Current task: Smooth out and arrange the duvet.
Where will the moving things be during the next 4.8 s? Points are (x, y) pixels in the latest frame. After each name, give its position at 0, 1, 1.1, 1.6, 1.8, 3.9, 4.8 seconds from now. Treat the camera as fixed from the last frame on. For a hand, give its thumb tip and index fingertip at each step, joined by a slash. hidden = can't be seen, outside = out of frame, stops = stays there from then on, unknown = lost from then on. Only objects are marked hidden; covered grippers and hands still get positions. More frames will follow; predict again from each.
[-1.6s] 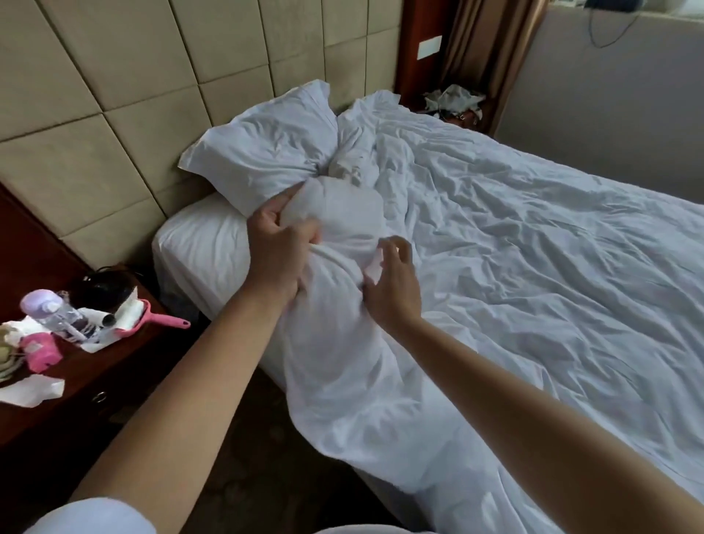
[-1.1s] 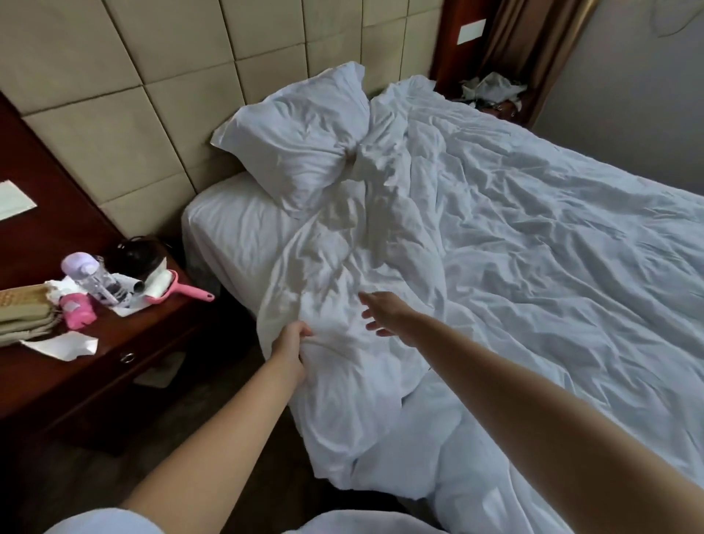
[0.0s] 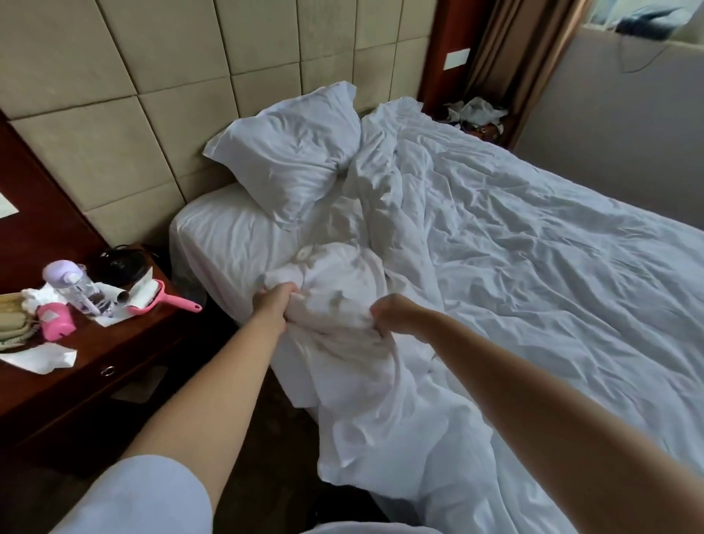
white duvet: (506, 303) (462, 280) (461, 282) (416, 258) (409, 237) (277, 126) (306, 155)
left hand: (298, 293)/(291, 288) (297, 272)/(301, 293) (298, 274)/(297, 276) (287, 276)/(294, 271) (275, 236)/(286, 233) (171, 134)/(180, 135) (219, 160)/(220, 160)
right hand: (380, 316)/(370, 321) (354, 294)/(351, 299) (360, 287)/(363, 294) (300, 244)/(311, 253) (324, 227)/(328, 224) (220, 139)/(229, 146) (261, 170)/(271, 171)

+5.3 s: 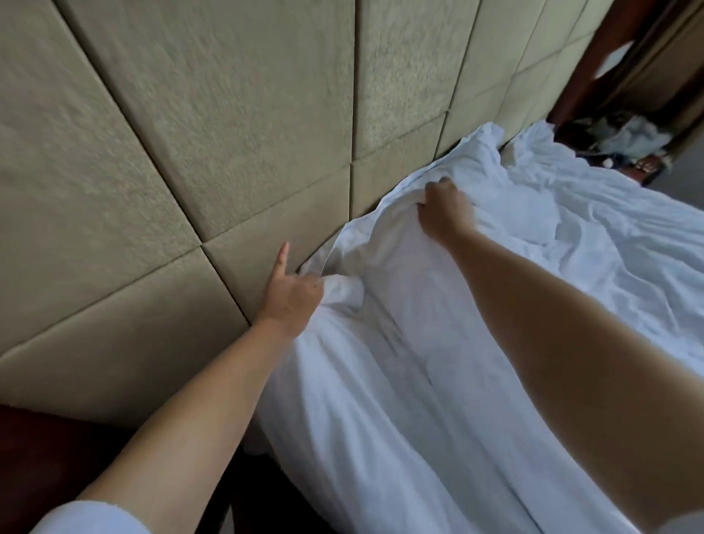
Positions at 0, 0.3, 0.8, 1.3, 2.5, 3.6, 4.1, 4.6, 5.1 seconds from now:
white duvet: (572, 286) (527, 316) (452, 337) (462, 342) (443, 361) (418, 367) (428, 375) (425, 380) (413, 388)
left hand: (290, 299)/(301, 301) (242, 325)/(253, 318) (244, 332)/(253, 334) (208, 367)/(213, 364) (261, 301)/(249, 307) (240, 361)/(248, 386) (267, 389)/(255, 386) (209, 399)/(183, 400) (244, 413)/(236, 378)
right hand: (431, 196)/(433, 191) (375, 278)/(370, 259) (291, 369)/(289, 352) (277, 362)/(275, 354) (274, 357)/(284, 357) (318, 346)/(325, 371) (303, 354)/(308, 375) (271, 401)/(278, 375) (264, 485)/(271, 430)

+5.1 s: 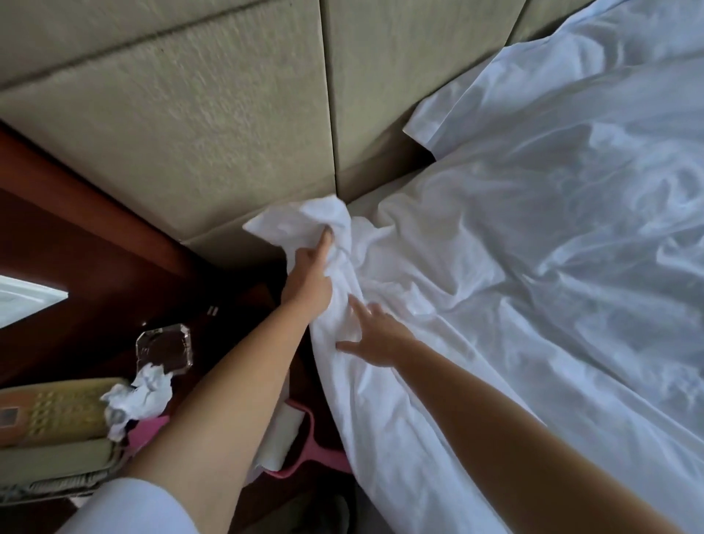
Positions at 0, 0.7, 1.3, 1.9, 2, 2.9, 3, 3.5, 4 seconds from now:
white duvet: (550, 286) (520, 283) (494, 285) (492, 269) (495, 265) (525, 287) (540, 301) (567, 375) (556, 387)
left hand: (325, 264)/(321, 223) (324, 308)/(309, 288) (327, 302)/(316, 264) (349, 268)/(347, 224) (359, 268)/(360, 221) (388, 313)/(388, 292) (389, 328)/(389, 305) (403, 418)/(415, 377) (362, 440)/(384, 406)
right hand: (337, 342)/(349, 292) (366, 365)/(352, 347) (366, 312)/(366, 272) (384, 248)/(394, 218) (390, 239)/(402, 209) (412, 296)/(417, 272) (418, 320)/(423, 292) (435, 449)/(455, 397) (389, 486)/(399, 429)

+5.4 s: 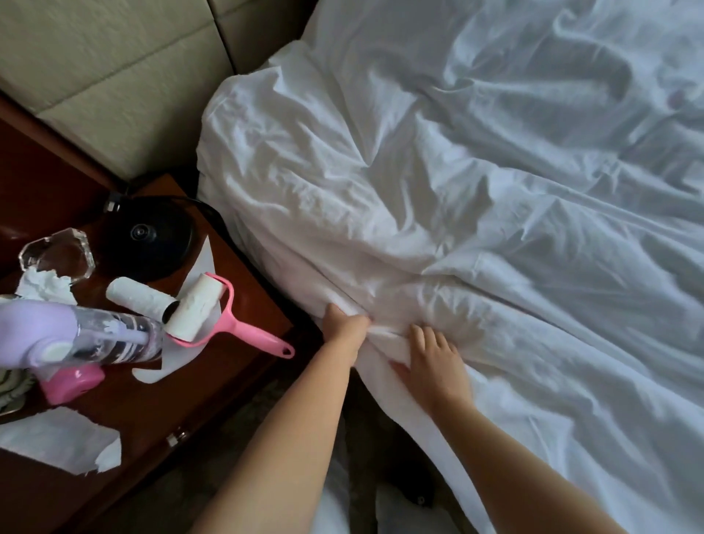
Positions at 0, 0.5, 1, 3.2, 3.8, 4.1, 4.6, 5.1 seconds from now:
white duvet: (517, 209) (611, 257) (685, 326) outside outside hidden outside hidden
left hand: (376, 314)/(352, 313) (392, 400)/(375, 376) (467, 429)/(415, 383) outside outside outside outside unknown
right hand: (392, 363)/(409, 337) (443, 432)/(434, 394) (559, 486)/(554, 475) outside outside outside outside outside

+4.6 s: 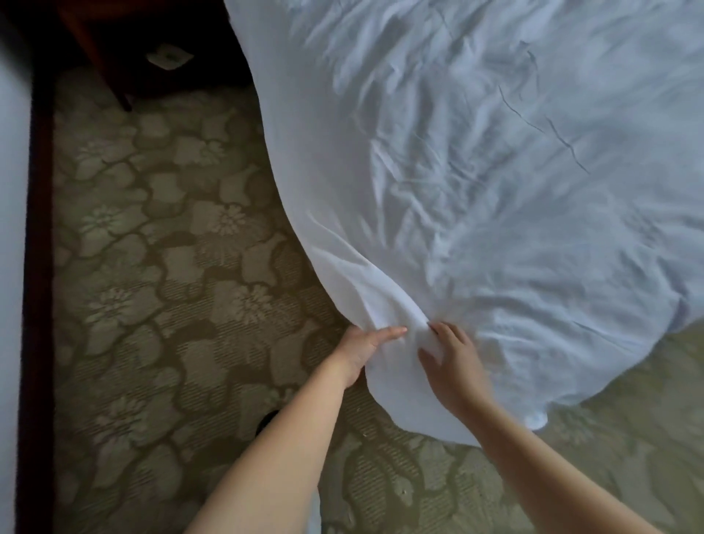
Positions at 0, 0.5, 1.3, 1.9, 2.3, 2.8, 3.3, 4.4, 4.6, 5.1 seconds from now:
white duvet: (484, 154) (546, 123) (600, 142) (638, 254) (602, 279) (521, 253) (521, 253) (682, 72) outside outside
left hand: (407, 332)/(399, 322) (421, 415)/(398, 373) (474, 475)/(464, 418) (459, 504)/(434, 487) (423, 517)/(404, 500) (413, 421)/(409, 390) (480, 312)/(451, 295) (652, 191)/(633, 172) (682, 178)/(663, 161) outside
right hand: (422, 347)/(430, 317) (509, 349)/(517, 392) (523, 402)/(495, 411) (514, 507)/(496, 500) (472, 506)/(465, 515) (478, 437)/(476, 415) (537, 333)/(550, 317) (686, 194)/(682, 176) outside outside

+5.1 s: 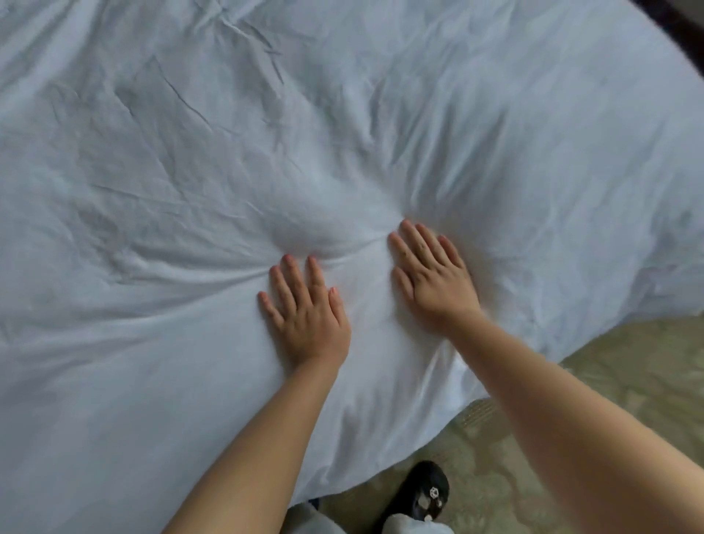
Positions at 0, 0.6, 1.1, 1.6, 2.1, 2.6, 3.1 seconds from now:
white duvet: (275, 176) (408, 83) (473, 31) (562, 46) (578, 72) (648, 80) outside
left hand: (329, 288)/(307, 259) (482, 168)/(460, 143) (568, 109)/(540, 89) (606, 104)/(574, 87) (666, 144)/(640, 120) outside/(688, 169) outside
right hand: (397, 269)/(397, 238) (544, 144)/(539, 120) (606, 96)/(600, 76) (638, 79)/(638, 54) (699, 163)/(668, 192) outside outside

